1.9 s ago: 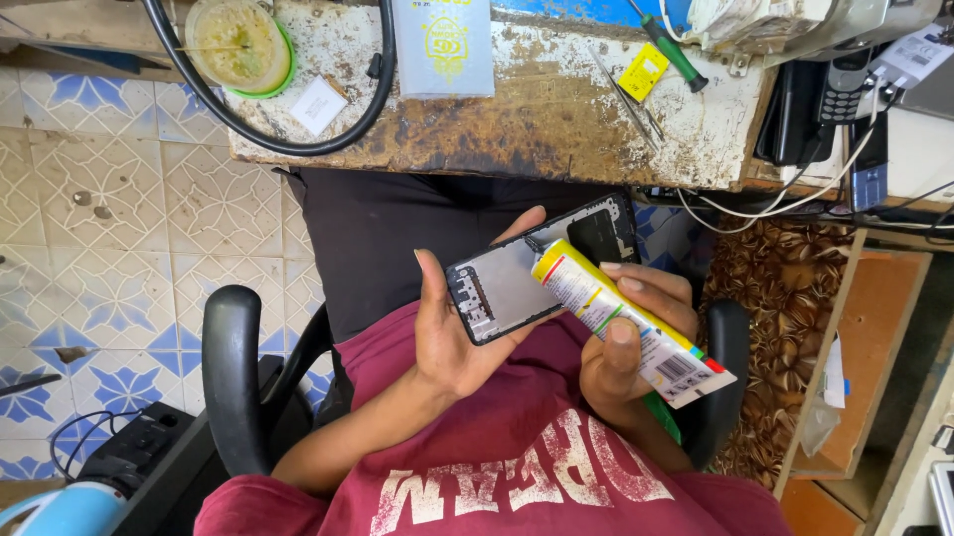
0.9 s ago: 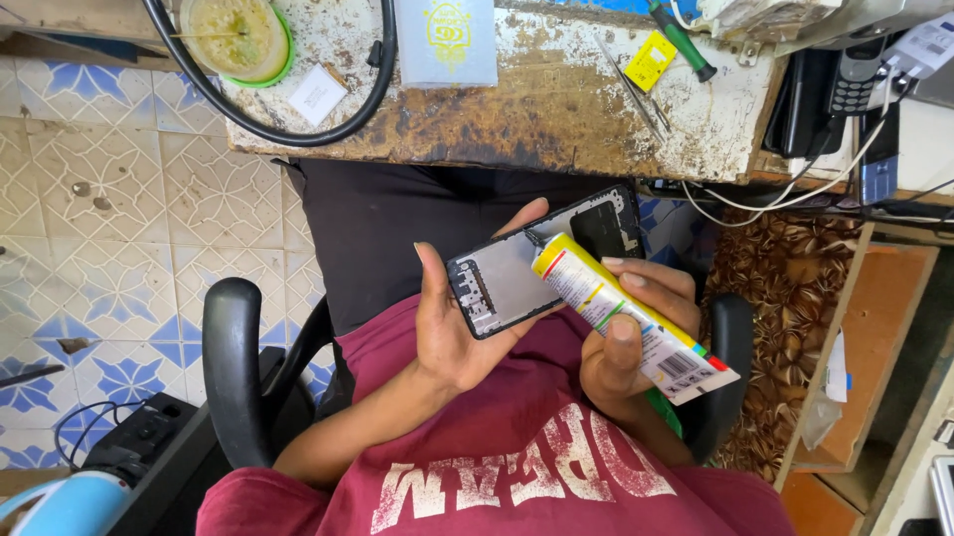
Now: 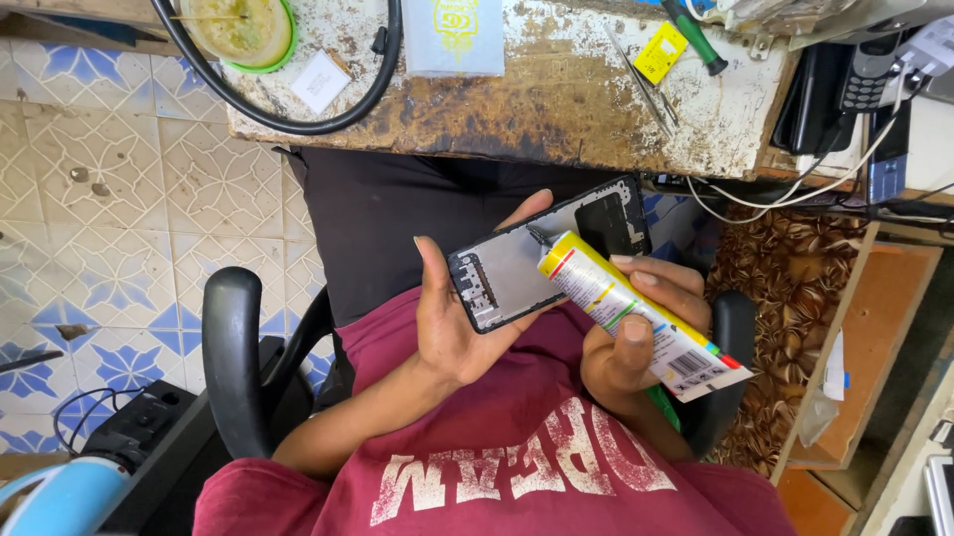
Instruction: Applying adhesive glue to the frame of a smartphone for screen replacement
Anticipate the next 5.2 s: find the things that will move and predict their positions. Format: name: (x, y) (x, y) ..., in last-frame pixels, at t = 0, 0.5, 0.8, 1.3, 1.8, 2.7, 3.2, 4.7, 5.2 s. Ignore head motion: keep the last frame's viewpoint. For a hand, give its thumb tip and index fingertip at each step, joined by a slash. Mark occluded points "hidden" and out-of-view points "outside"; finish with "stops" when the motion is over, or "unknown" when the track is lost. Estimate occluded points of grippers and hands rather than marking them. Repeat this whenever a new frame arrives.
yellow and white glue tube: (641, 314) (636, 312) (631, 315) (628, 315) (625, 317) (620, 317) (618, 316) (615, 316) (609, 318)
right hand: (638, 315)/(647, 283) (632, 313)/(641, 281) (626, 315)/(635, 283) (623, 318)/(632, 284) (620, 318)/(630, 284) (614, 320)/(621, 285) (611, 318)/(619, 284) (609, 321)/(618, 284) (605, 323)/(612, 286)

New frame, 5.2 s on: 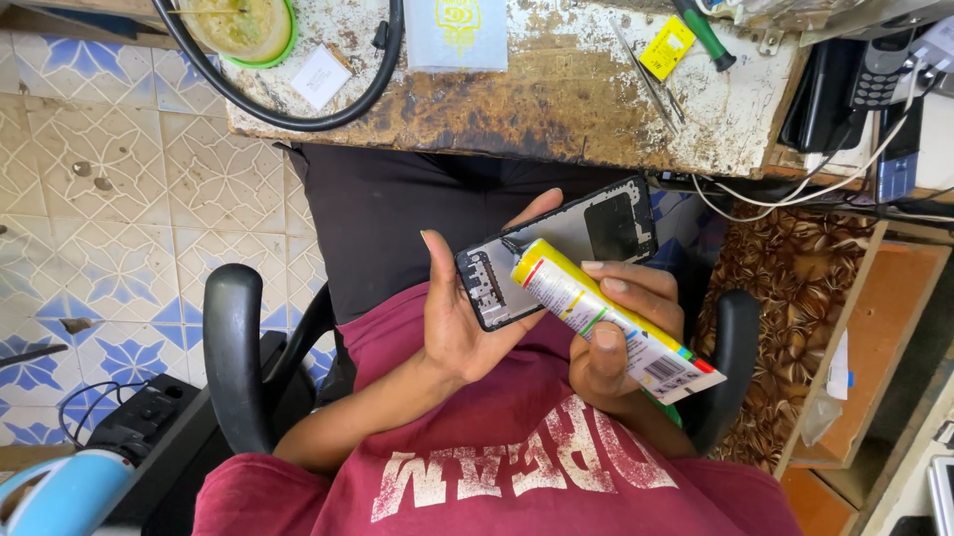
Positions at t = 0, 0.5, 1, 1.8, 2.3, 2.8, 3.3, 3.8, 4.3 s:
yellow and white glue tube: (613, 320) (606, 322) (624, 314) (617, 309) (617, 308) (621, 309) (590, 313) stops
right hand: (608, 325)/(616, 288) (602, 327)/(609, 292) (624, 323)/(628, 287) (617, 306)/(622, 276) (615, 304)/(622, 274) (618, 308)/(626, 277) (587, 319)/(592, 283) stops

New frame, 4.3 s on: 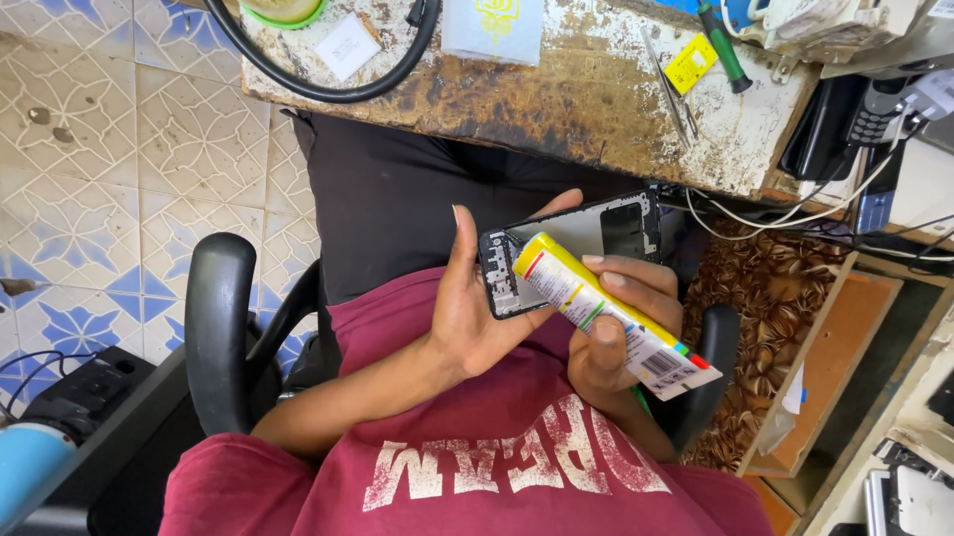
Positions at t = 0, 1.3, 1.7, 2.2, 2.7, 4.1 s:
yellow and white glue tube: (613, 316) (597, 316) (598, 318) (598, 317) (598, 314) (661, 342)
left hand: (461, 206)/(575, 194) (462, 195)/(565, 206) (462, 195)/(565, 209) (464, 196)/(566, 207) (463, 194)/(562, 210) (445, 232)/(581, 203)
right hand: (611, 320)/(615, 286) (587, 320)/(597, 288) (587, 322)/(597, 288) (585, 323)/(596, 290) (587, 321)/(596, 288) (672, 358)/(673, 315)

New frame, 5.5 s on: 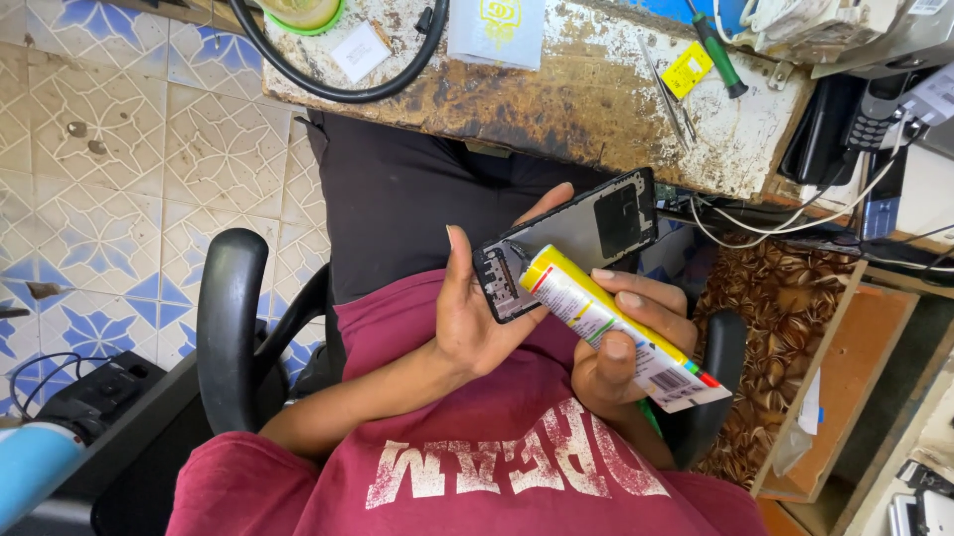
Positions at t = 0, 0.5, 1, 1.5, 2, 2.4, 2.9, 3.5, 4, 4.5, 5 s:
yellow and white glue tube: (622, 329) (623, 321) (616, 321) (611, 320) (620, 312) (622, 312) (631, 311) (620, 316) (650, 310) (640, 305) (633, 302)
right hand: (622, 334)/(632, 304) (625, 324)/(633, 298) (620, 323)/(628, 297) (616, 321)/(623, 295) (628, 314)/(635, 288) (628, 314)/(633, 288) (635, 313)/(642, 286) (626, 317)/(633, 292) (663, 315)/(658, 286) (650, 313)/(650, 284) (639, 306)/(644, 280)

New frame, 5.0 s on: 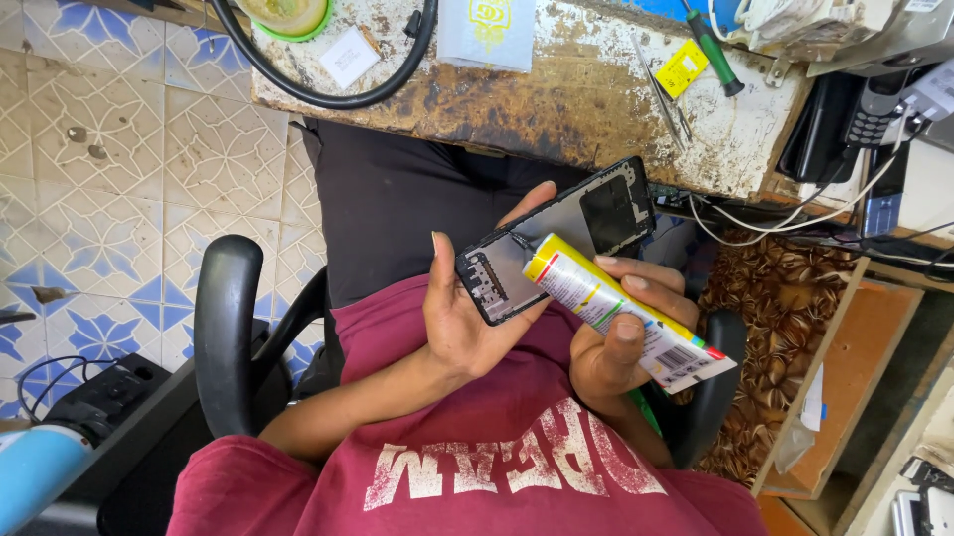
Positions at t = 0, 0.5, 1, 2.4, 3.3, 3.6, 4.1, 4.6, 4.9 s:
yellow and white glue tube: (626, 311) (648, 302) (732, 275) (697, 273) (699, 273) (698, 276) (701, 271) (707, 275) (710, 274)
right hand: (632, 316)/(637, 289) (666, 304)/(651, 274) (748, 279)/(744, 252) (708, 271)/(713, 251) (708, 271)/(712, 248) (710, 272)/(710, 249) (713, 266)/(717, 249) stops

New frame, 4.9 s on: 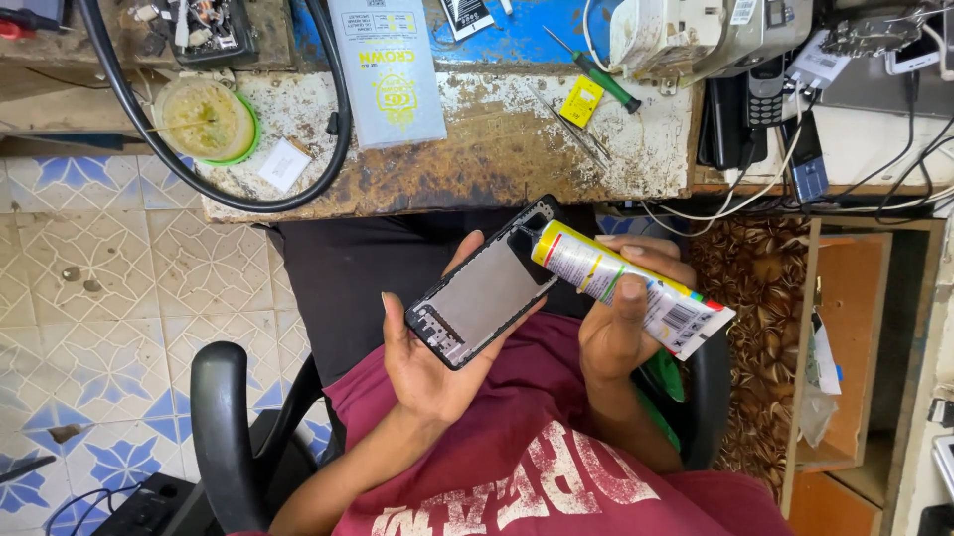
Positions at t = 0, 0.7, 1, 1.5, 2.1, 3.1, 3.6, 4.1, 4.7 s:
smartphone frame without screen: (492, 283) (493, 283) (492, 282) (492, 279) (478, 266) (480, 270) (481, 269) (480, 270) (469, 277)
yellow and white glue tube: (630, 287) (628, 288) (628, 289) (643, 282) (670, 271) (646, 297) (644, 297) (635, 300) (628, 293)
left hand: (385, 290)/(477, 236) (384, 290)/(478, 238) (386, 289)/(477, 237) (383, 285)/(475, 231) (358, 283)/(455, 221) (370, 290)/(461, 230) (371, 288)/(461, 230) (373, 288)/(460, 229) (369, 292)/(451, 230)
right hand: (631, 278)/(636, 261) (630, 281)/(635, 261) (629, 282)/(631, 261) (654, 276)/(642, 255) (692, 255)/(669, 250) (643, 280)/(641, 271) (639, 279)/(636, 272) (632, 281)/(628, 271) (624, 276)/(619, 265)

